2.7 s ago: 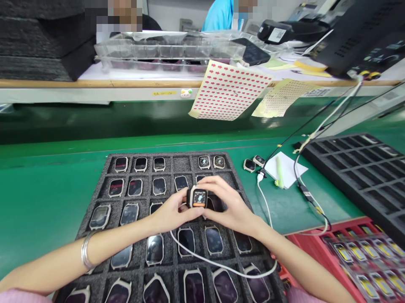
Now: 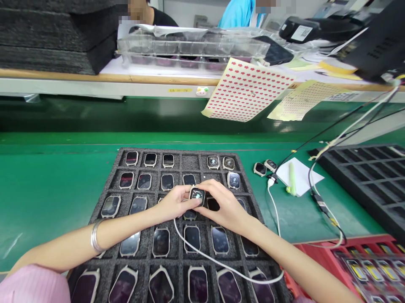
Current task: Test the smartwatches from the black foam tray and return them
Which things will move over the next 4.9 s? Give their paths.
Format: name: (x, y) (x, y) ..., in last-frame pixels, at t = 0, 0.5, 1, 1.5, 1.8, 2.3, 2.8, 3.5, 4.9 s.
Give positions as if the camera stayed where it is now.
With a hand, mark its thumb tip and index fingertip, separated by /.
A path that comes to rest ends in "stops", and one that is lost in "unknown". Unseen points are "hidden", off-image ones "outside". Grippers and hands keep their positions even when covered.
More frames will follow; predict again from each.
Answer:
black charging puck with white cable: (194, 199) (195, 201) (177, 192) (174, 198) (174, 199) (176, 199) (178, 199) (176, 198) hidden
black foam tray of watches: (177, 223) (177, 223) (177, 223) (177, 223) (177, 223) (178, 222) (163, 207) stops
silver smartwatch: (197, 196) (198, 197) (215, 181) (208, 163) stops
silver smartwatch: (189, 180) (189, 180) (189, 180) (180, 194) (176, 196) (178, 197) (180, 196) (178, 195) hidden
left hand: (206, 199)/(203, 199) (206, 203)/(203, 199) (182, 201)/(183, 201) (183, 212)/(185, 199) (183, 202)/(181, 199) (184, 202)/(183, 202) (188, 202)/(185, 203) (186, 199)/(185, 197) unknown
right hand: (197, 205)/(195, 190) (199, 206)/(196, 191) (201, 188)/(197, 177) (184, 202)/(182, 187) (176, 204)/(175, 190) outside (197, 258)/(190, 234) (180, 205)/(174, 188) unknown

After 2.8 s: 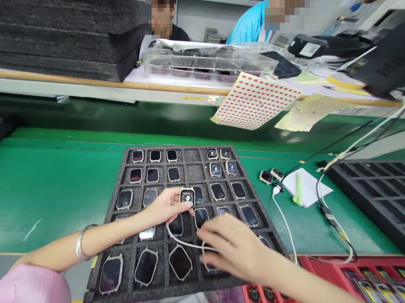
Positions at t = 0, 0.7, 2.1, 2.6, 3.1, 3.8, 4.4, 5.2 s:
black charging puck with white cable: (185, 199) (183, 199) hidden (162, 194) (161, 197) (162, 200) (161, 200) (146, 193)
silver smartwatch: (187, 197) (185, 196) hidden (191, 169) stops
silver smartwatch: (174, 174) (174, 174) hidden (160, 191) (158, 194) (160, 196) (161, 197) (174, 169)
right hand: (203, 256)/(197, 233) (187, 205)/(182, 189) unknown

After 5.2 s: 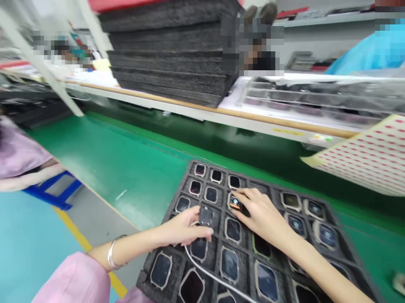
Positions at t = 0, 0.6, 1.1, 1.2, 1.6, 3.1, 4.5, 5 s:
black charging puck with white cable: (206, 216) (203, 210) (203, 219) (200, 220) (200, 226) (185, 215) (187, 225) (185, 223)
silver smartwatch: (211, 194) (211, 189) (205, 216) (202, 216) (201, 223) (208, 191) hidden hidden
silver smartwatch: (195, 188) (195, 188) (195, 188) (195, 188) (195, 188) (195, 188) (190, 223) (187, 221)
left hand: (217, 230)/(214, 220) (209, 228)/(209, 224) (212, 229)/(212, 221) (210, 225)/(209, 223) (210, 230)/(207, 230) (195, 224)/(192, 219) (195, 228)/(195, 225) (194, 227)/(194, 225)
right hand: (232, 204)/(229, 192) (210, 191)/(210, 182) (209, 225)/(201, 209) (206, 227)/(197, 210) (204, 233)/(197, 214) (206, 195)/(202, 184) (195, 208)/(189, 198) (203, 206)/(199, 197)

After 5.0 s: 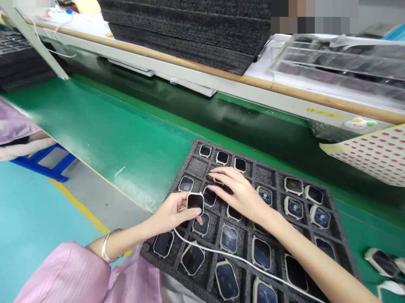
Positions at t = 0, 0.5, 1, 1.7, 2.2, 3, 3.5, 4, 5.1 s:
black charging puck with white cable: (194, 205) (195, 206) (193, 207) (195, 207) (192, 212) (187, 208) (186, 213) (187, 213) (192, 207)
silver smartwatch: (195, 202) (198, 204) (196, 205) (197, 205) (199, 167) stops
silver smartwatch: (186, 184) (186, 184) (186, 184) (186, 184) (186, 184) (191, 206) (188, 211) (189, 211) (192, 186)
left hand: (203, 209)/(202, 206) (207, 217)/(205, 204) (204, 213)/(201, 206) (205, 213)/(202, 202) (203, 236)/(199, 220) (200, 222)/(198, 205) (198, 215)/(194, 210) (197, 215)/(193, 211) (201, 223)/(200, 208)
right hand: (212, 188)/(208, 179) (199, 212)/(195, 195) (193, 215)/(193, 197) (196, 214)/(195, 196) (193, 174)/(194, 163) (193, 212)/(186, 194) (189, 219)/(182, 202) (188, 221)/(183, 200) (201, 193)/(197, 181)

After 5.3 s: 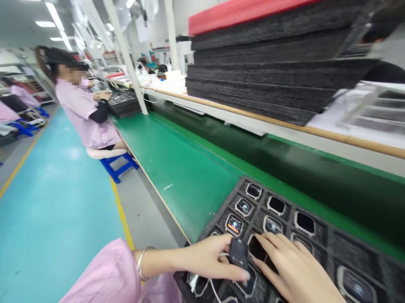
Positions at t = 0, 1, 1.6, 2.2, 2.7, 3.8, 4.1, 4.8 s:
black charging puck with white cable: (239, 252) (248, 266) (248, 274) (249, 274) (248, 266) (275, 288) (273, 292) (273, 295)
silver smartwatch: (258, 247) (258, 266) (255, 273) (254, 272) (261, 258) stops
silver smartwatch: (296, 282) (296, 282) (296, 282) hidden hidden (286, 291) (277, 291) (276, 293)
left hand: (251, 281)/(247, 257) (265, 283)/(254, 278) (265, 287)/(251, 281) (265, 288)/(257, 279) (262, 294)/(259, 276) outside/(298, 301) outside/(290, 299) outside/(288, 297)
right hand: (260, 249)/(254, 238) (255, 283)/(247, 254) (252, 288)/(249, 258) (255, 287)/(248, 257) (265, 258)/(262, 245) outside/(276, 275) outside/(271, 275) outside/(271, 276)

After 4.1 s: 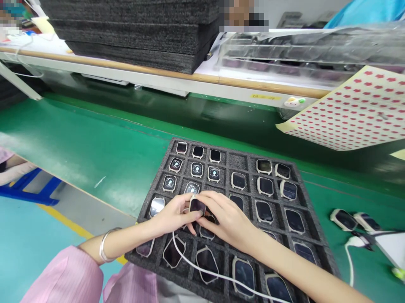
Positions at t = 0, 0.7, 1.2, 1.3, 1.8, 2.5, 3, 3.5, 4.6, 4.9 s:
black charging puck with white cable: (195, 209) (196, 210) (198, 209) (196, 204) (210, 214) (220, 216) (219, 218) (220, 220) (221, 221) (220, 216)
silver smartwatch: (197, 206) (198, 208) (202, 207) (212, 194) (216, 200) stops
greenish smartwatch: (237, 202) (237, 202) (237, 205) (237, 205) (238, 208) (222, 214) (221, 216) (222, 217) (223, 219) (245, 205)
left hand: (207, 213)/(206, 206) (206, 213)/(206, 205) (206, 217)/(204, 202) (207, 220)/(203, 201) (221, 232)/(217, 218) (234, 229)/(231, 215) (234, 224)/(229, 216) (236, 225)/(229, 217) (235, 228)/(230, 219) (235, 236)/(231, 215)
right hand: (200, 216)/(194, 199) (199, 217)/(193, 199) (206, 212)/(200, 196) (211, 203)/(209, 188) (239, 216)/(237, 203) (223, 226)/(218, 206) (222, 225)/(218, 208) (223, 226)/(218, 208) (224, 229)/(220, 211) (241, 216)/(240, 199)

